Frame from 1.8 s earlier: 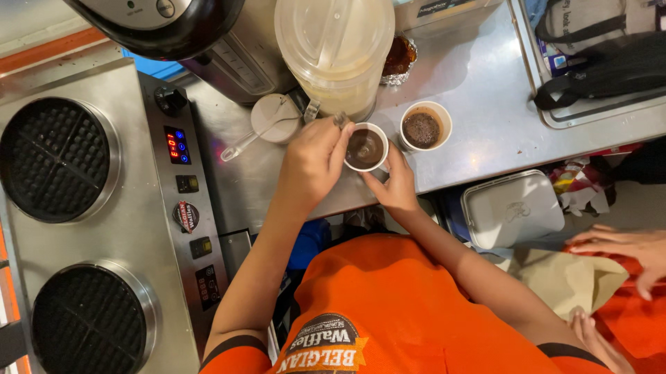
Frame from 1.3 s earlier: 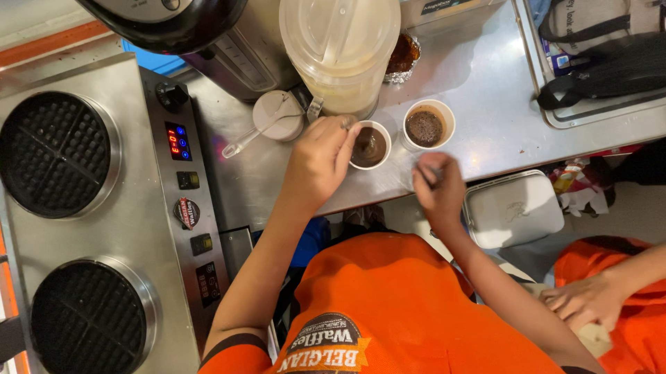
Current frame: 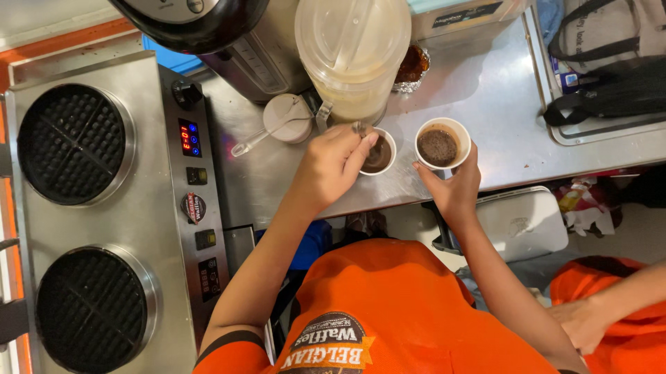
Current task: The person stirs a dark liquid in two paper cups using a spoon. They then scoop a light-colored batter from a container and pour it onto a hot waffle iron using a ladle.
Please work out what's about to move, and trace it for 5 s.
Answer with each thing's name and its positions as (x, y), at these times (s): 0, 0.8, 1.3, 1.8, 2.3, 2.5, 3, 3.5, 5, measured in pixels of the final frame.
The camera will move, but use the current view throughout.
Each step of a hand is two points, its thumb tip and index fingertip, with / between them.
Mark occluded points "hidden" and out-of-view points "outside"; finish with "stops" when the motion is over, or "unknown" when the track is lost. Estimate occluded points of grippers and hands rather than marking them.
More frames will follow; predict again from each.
white paper cup of chocolate drink: (441, 145) (450, 154) (433, 160) (407, 164) (346, 116) (330, 104) (325, 95) (331, 95) (339, 89)
metal fork: (363, 136) (283, 136) (406, 144) (351, 110) (303, 42) (290, 28) hidden hidden (300, 40)
left hand: (370, 142)/(367, 141) (298, 130)/(301, 149) (416, 156)/(418, 142) (370, 114)/(363, 121) (307, 42)/(313, 58) (294, 9)/(294, 34) outside/(275, 10) unknown
right hand: (415, 164)/(450, 133) (417, 175)/(450, 135) (398, 180)/(424, 131) (366, 177)/(385, 117) (331, 131)/(350, 70) (324, 121)/(344, 64) (323, 115)/(346, 55) (326, 111)/(351, 55) (330, 107)/(355, 50)

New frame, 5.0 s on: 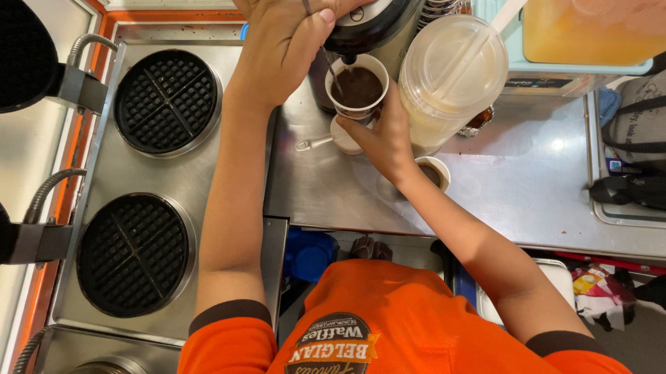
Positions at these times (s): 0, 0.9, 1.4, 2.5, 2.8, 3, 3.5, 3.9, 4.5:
white paper cup of chocolate drink: (357, 87) (359, 87) (359, 88) (364, 118) (420, 150) (456, 162) (497, 182) (488, 184) (485, 172)
metal fork: (323, 48) (329, 42) (346, 48) (345, 67) (397, 92) (452, 118) (509, 134) (494, 154) (495, 148)
left hand: (319, 16)/(355, 3) (333, 18)/(345, 10) (354, 13)/(339, 37) (364, 39)/(348, 60) (425, 108)/(413, 106) (472, 132)/(446, 126) (522, 147)/(498, 145) (511, 158)/(485, 155) (507, 160)/(492, 158)
right hand: (339, 120)/(367, 70) (339, 120)/(366, 72) (337, 120)/(367, 73) (334, 153)/(362, 97) (378, 183)/(409, 125) (404, 187)/(443, 142) (445, 198)/(483, 170) (440, 193)/(478, 172) (439, 188)/(477, 169)

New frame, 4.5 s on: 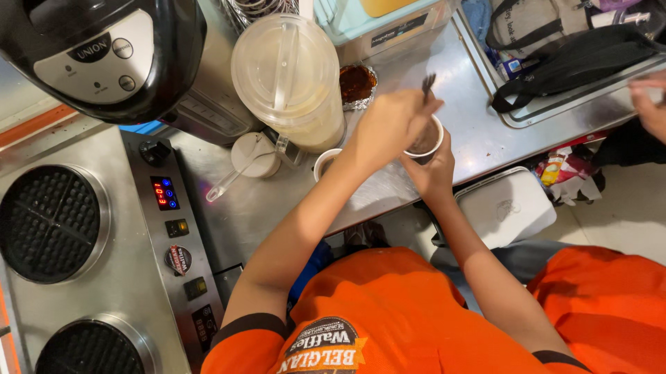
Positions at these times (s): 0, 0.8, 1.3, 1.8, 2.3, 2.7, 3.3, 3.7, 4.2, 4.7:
metal fork: (426, 101) (417, 90) (422, 89) (425, 88) (426, 90) (425, 98) (422, 93) (424, 100) (427, 99) (429, 97)
left hand: (440, 110)/(428, 111) (430, 97)/(412, 103) (433, 96)/(414, 102) (437, 94)/(418, 100) (437, 93)/(415, 101) (440, 97)/(418, 104) (437, 98)/(418, 101) (439, 102)/(418, 107) (441, 104)/(417, 114) (443, 107)/(420, 115)
right hand: (397, 152)/(429, 122) (404, 163)/(445, 123) (409, 156)/(437, 123) (412, 151)/(433, 123) (412, 149)/(430, 123) (411, 150)/(430, 124) (411, 152)/(430, 126) (411, 152)/(431, 126) stops

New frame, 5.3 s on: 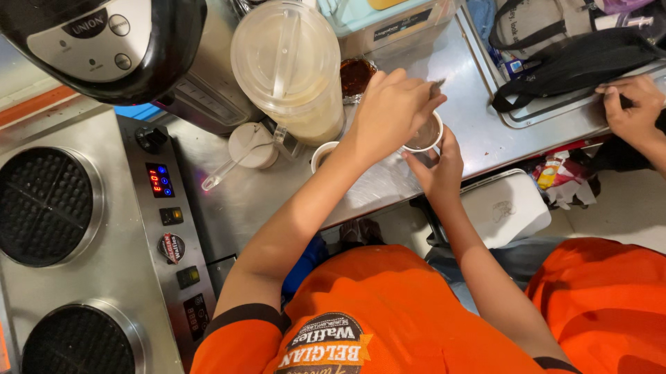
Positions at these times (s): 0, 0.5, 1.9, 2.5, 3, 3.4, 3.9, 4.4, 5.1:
white paper cup of chocolate drink: (325, 157) (325, 157) (325, 157) (325, 157) (325, 177) (295, 197) (134, 214) (134, 141) (143, 128)
metal fork: (429, 101) (428, 102) (430, 95) (367, 113) (286, 150) (307, 170) (147, 137) (166, 73) (174, 73)
left hand: (443, 102)/(422, 108) (442, 103)/(422, 110) (443, 103)/(419, 111) (376, 108)/(374, 115) (299, 163)/(297, 149) (315, 170)/(314, 161) (171, 128)/(178, 148) (137, 40)/(148, 50) (145, 41)/(162, 55)
right hand: (404, 154)/(430, 122) (404, 154)/(430, 123) (407, 155)/(432, 121) (406, 196)/(414, 185) (334, 195)/(355, 150) (326, 197)/(339, 153) (252, 189)/(250, 132) (223, 138)/(225, 84) (232, 133)/(231, 77)

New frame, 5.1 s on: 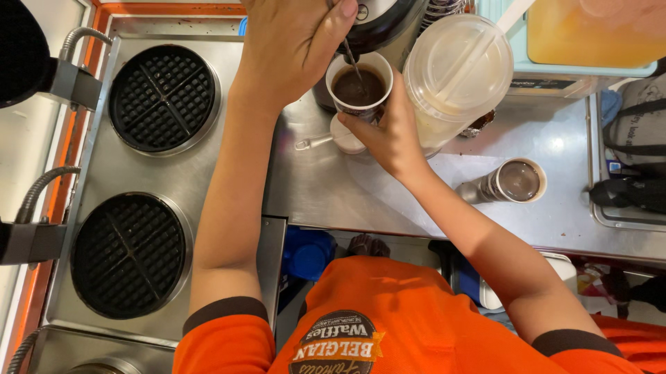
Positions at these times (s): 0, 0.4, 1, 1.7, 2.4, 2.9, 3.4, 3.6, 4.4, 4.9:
white paper cup of chocolate drink: (359, 86) (360, 86) (360, 83) (361, 83) (362, 84) (357, 84) (355, 86) (354, 87) (423, 164) (418, 171)
metal fork: (344, 44) (344, 40) (344, 35) (342, 33) (351, 35) (335, 42) (335, 49) (342, 44) (425, 136) (425, 145)
left hand: (343, 6)/(336, 23) (341, 8)/(333, 26) (344, 3)/(341, 13) (344, 3)/(338, 15) (358, 9)/(348, 30) outside/(325, 30) outside/(338, 29) (351, 4)/(340, 36) (444, 139)/(437, 132) (435, 146)/(421, 145)
right hand: (340, 116)/(365, 63) (339, 116)/(366, 63) (340, 114)/(370, 61) (340, 113)/(370, 60) (341, 112)/(370, 59) (334, 116)/(363, 59) (332, 116)/(358, 65) (330, 119)/(356, 67) (392, 186)/(425, 136) (393, 183)/(428, 156)

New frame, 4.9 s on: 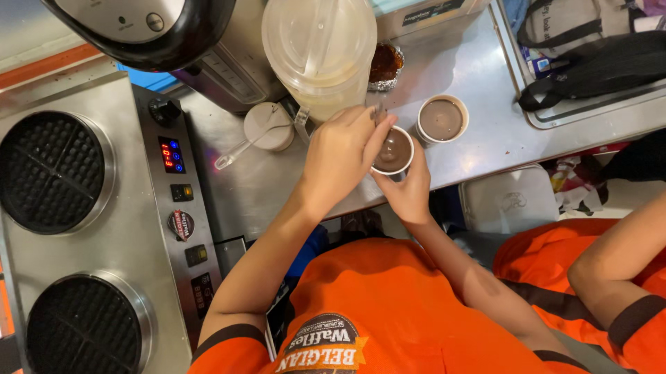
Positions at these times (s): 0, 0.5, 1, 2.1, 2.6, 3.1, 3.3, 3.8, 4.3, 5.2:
right hand: (371, 167)/(402, 134) (373, 165)/(405, 134) (374, 166)/(407, 133) (373, 166)/(408, 135) (373, 169)/(408, 136) (378, 168)/(406, 137) (378, 167)/(406, 137) (381, 170)/(404, 141) (422, 180)/(437, 154) (415, 179)/(424, 157)

